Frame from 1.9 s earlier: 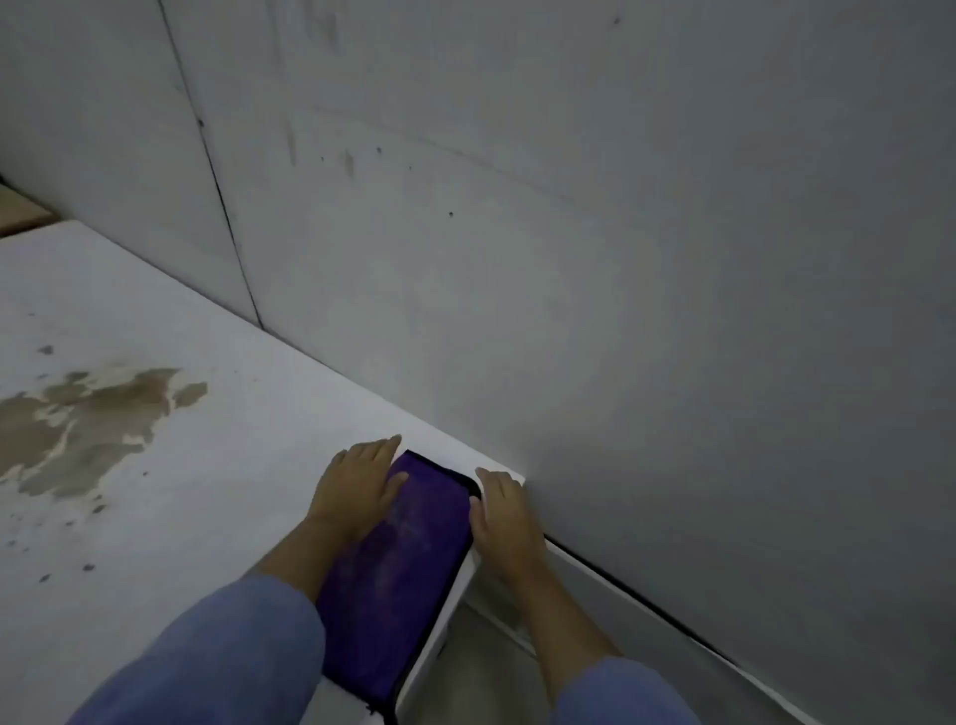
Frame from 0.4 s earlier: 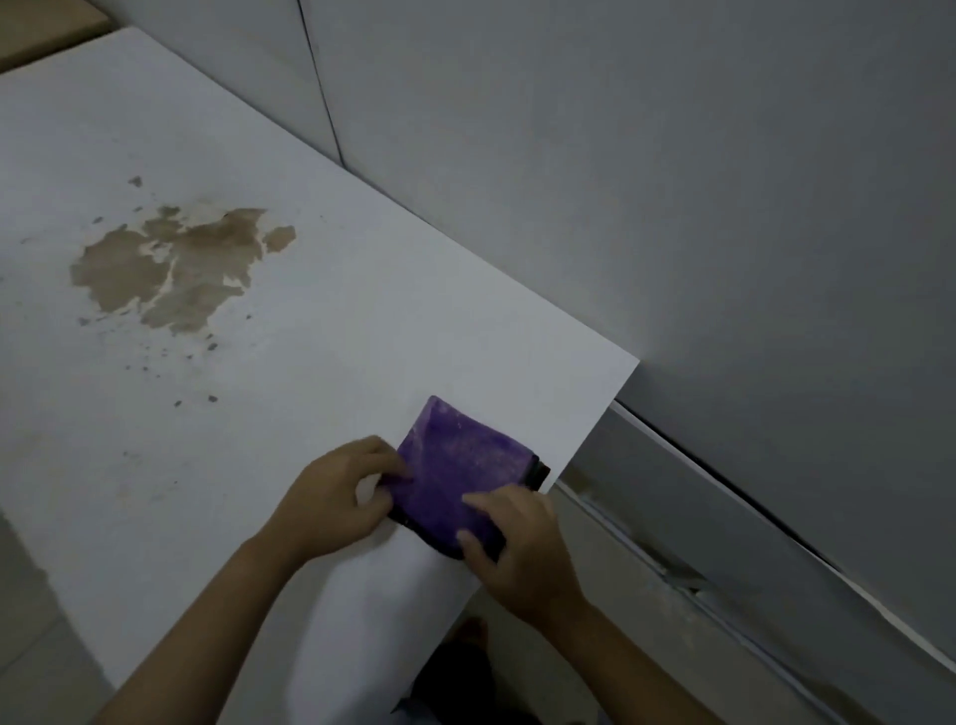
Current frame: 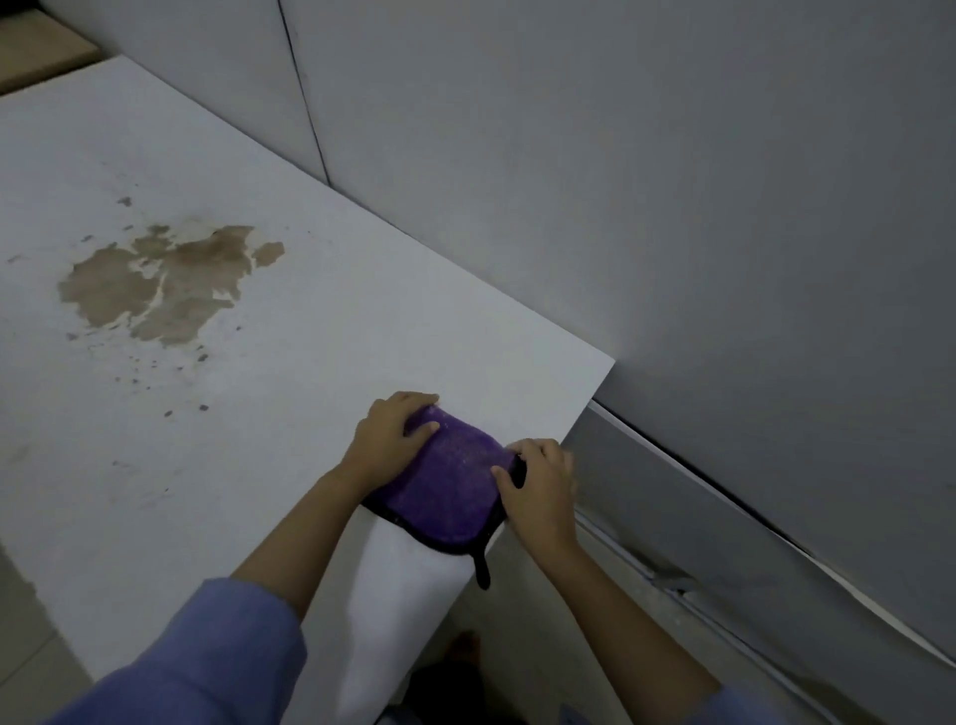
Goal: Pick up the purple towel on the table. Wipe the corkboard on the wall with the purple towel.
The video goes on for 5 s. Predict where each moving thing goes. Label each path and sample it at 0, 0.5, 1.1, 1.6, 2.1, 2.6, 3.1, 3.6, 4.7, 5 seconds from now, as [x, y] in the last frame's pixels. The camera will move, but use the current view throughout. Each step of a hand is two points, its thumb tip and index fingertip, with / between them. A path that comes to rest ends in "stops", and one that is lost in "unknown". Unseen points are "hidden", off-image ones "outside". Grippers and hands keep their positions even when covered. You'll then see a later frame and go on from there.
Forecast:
purple towel with black trim: [445, 486] [588, 502] outside outside hidden hidden outside outside outside outside
left hand: [434, 423]/[432, 397] [536, 435]/[549, 413] outside unknown
right hand: [494, 461]/[502, 454] [639, 526]/[652, 515] outside unknown

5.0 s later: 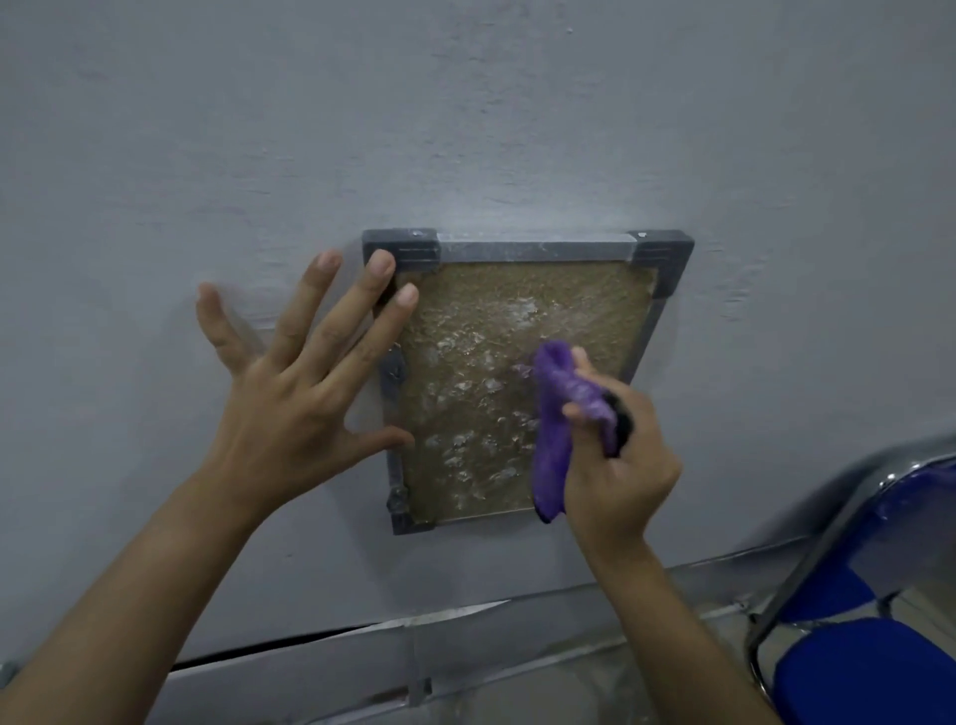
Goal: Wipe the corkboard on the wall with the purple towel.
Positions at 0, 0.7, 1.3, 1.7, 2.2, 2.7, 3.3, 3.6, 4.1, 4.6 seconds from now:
purple towel with black trim: [568, 423] [514, 421] [511, 395] [571, 369] [523, 428] [498, 392] [488, 342] [473, 393] [499, 342] [459, 444]
left hand: [412, 413]/[392, 272] [423, 402]/[366, 247] [397, 411]/[364, 244] [393, 414]/[371, 247] [389, 415]/[366, 250] [397, 410]/[371, 251] [404, 357]/[366, 247] [395, 343]/[372, 244] [402, 384]/[364, 246] [383, 397]/[360, 249]
right hand: [585, 395]/[588, 370] [506, 431]/[518, 395] [482, 409]/[501, 370] [589, 337]/[600, 297] [546, 373]/[548, 341] [458, 402]/[467, 360] [483, 335]/[502, 290] [441, 409]/[447, 365] [485, 330]/[512, 284] [430, 440]/[414, 417]

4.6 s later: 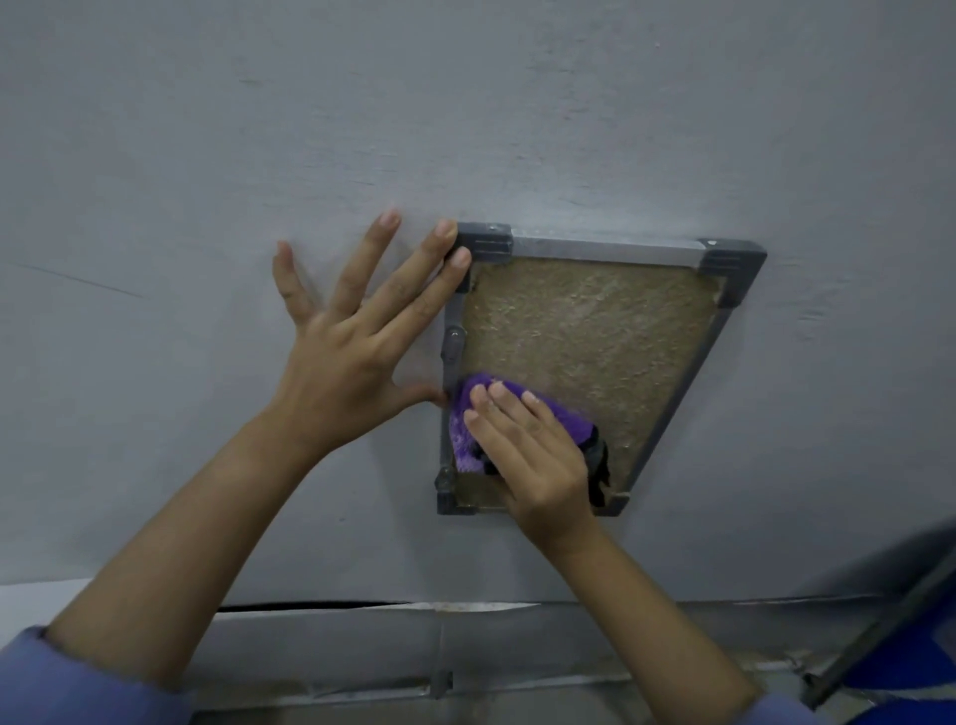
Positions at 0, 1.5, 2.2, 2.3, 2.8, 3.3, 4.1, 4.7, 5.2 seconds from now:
purple towel with black trim: [515, 431] [540, 529] [575, 454] [561, 468] [564, 547] [571, 491] [526, 585] [540, 548] [506, 440]
left hand: [448, 379]/[447, 239] [452, 423]/[451, 278] [450, 443]/[456, 301] [452, 443]/[458, 303] [456, 449]/[451, 331] [457, 455]/[451, 343] [495, 541]/[486, 496] [591, 562]/[496, 474] [554, 443]/[441, 376]
right hand: [488, 424]/[476, 399] [564, 474]/[559, 440] [536, 456]/[544, 421] [528, 468]/[525, 440] [593, 514]/[597, 478] [551, 490]/[552, 463] [543, 495]/[521, 500] [558, 499]/[506, 512] [651, 438]/[510, 397]

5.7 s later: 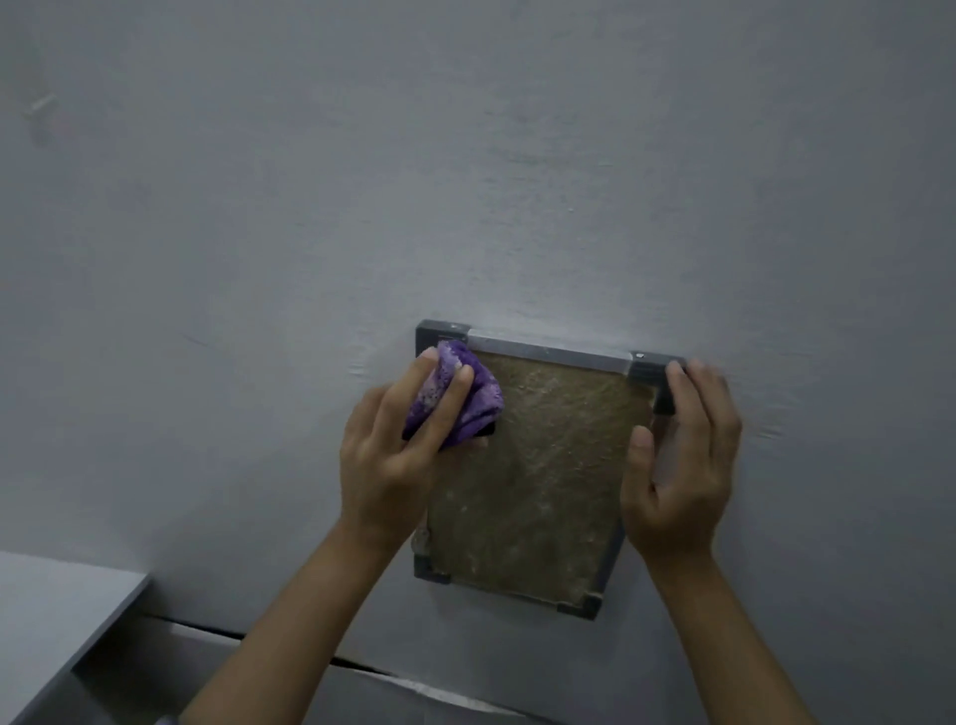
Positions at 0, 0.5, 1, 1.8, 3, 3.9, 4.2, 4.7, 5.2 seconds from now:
purple towel with black trim: [456, 396] [456, 397] [448, 463] [439, 476] [480, 384] [474, 439] [494, 392] [483, 446] [532, 439]
left hand: [481, 417]/[459, 361] [488, 410]/[467, 360] [471, 471]/[475, 447] [459, 487]/[477, 461] [513, 399]/[509, 355] [498, 450]/[513, 425] [508, 399]/[524, 374] [509, 462]/[527, 439] [560, 451]/[576, 431]

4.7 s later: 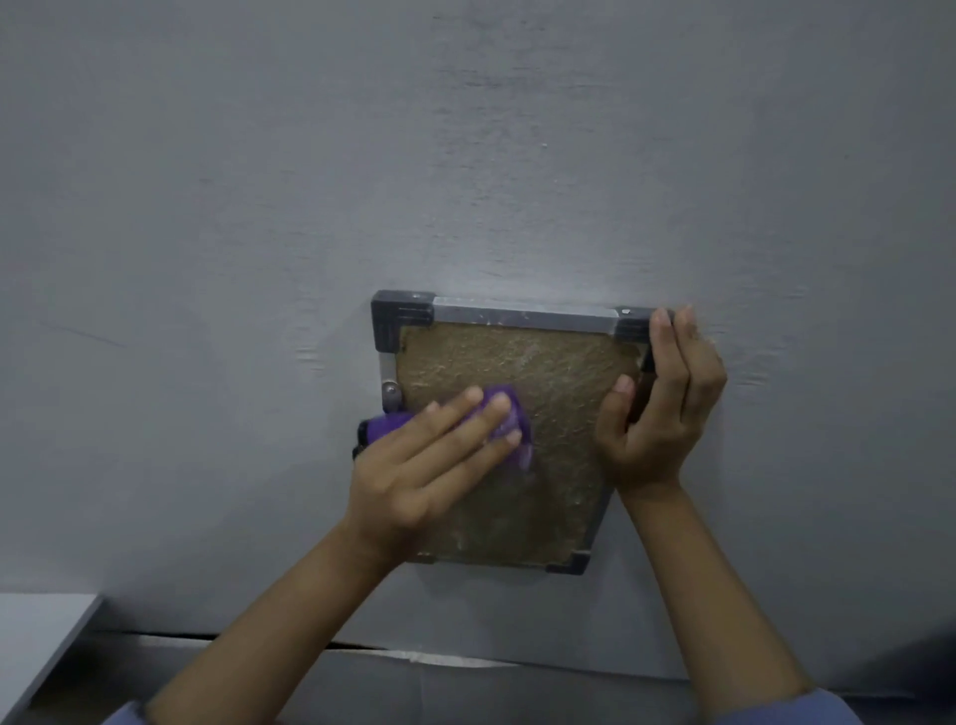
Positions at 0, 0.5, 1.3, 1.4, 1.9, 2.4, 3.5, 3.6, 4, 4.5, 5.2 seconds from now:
purple towel with black trim: [460, 429] [512, 414] [506, 376] [505, 400] [512, 394] [516, 346] [528, 480] [523, 487] [535, 410] [496, 534] [533, 510]
left hand: [490, 442]/[509, 417] [543, 423]/[560, 401] [537, 389]/[552, 364] [538, 411]/[557, 387] [542, 404]/[563, 381] [546, 355]/[559, 331] [550, 492]/[585, 476] [543, 500]/[579, 481] [564, 425]/[578, 405] [520, 548]/[546, 531] [568, 522]/[587, 516]
right hand: [632, 367]/[664, 313] [631, 365]/[663, 313] [649, 364]/[661, 313] [653, 365]/[664, 313] [653, 367]/[663, 311] [659, 366]/[666, 316] [674, 369]/[666, 314] [674, 370]/[666, 315] [672, 366]/[665, 315] [678, 367]/[663, 316] [634, 365]/[666, 313]

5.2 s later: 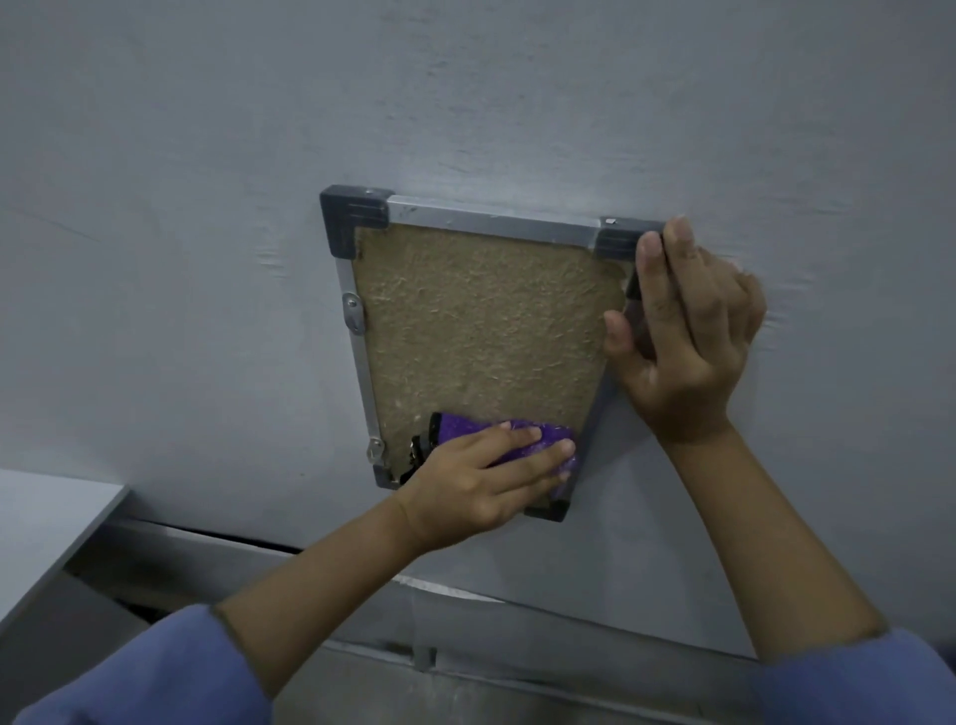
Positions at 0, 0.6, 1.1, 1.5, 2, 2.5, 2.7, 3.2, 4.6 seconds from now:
purple towel with black trim: [503, 448] [504, 449] [501, 439] [504, 463] [459, 435] [445, 442] [432, 475] [382, 354] [387, 498]
left hand: [538, 465]/[560, 461] [539, 462]/[563, 453] [532, 447]/[559, 429] [536, 472]/[565, 461] [492, 452]/[514, 423] [475, 454]/[500, 435] [461, 488]/[490, 473] [412, 364]/[420, 334] [411, 513]/[435, 493]
right hand: [620, 295]/[660, 229] [607, 306]/[663, 223] [612, 308]/[666, 232] [614, 303]/[664, 230] [613, 306]/[662, 236] [613, 309]/[655, 242] [614, 310]/[656, 242] [619, 309]/[654, 239] [645, 316]/[661, 232]

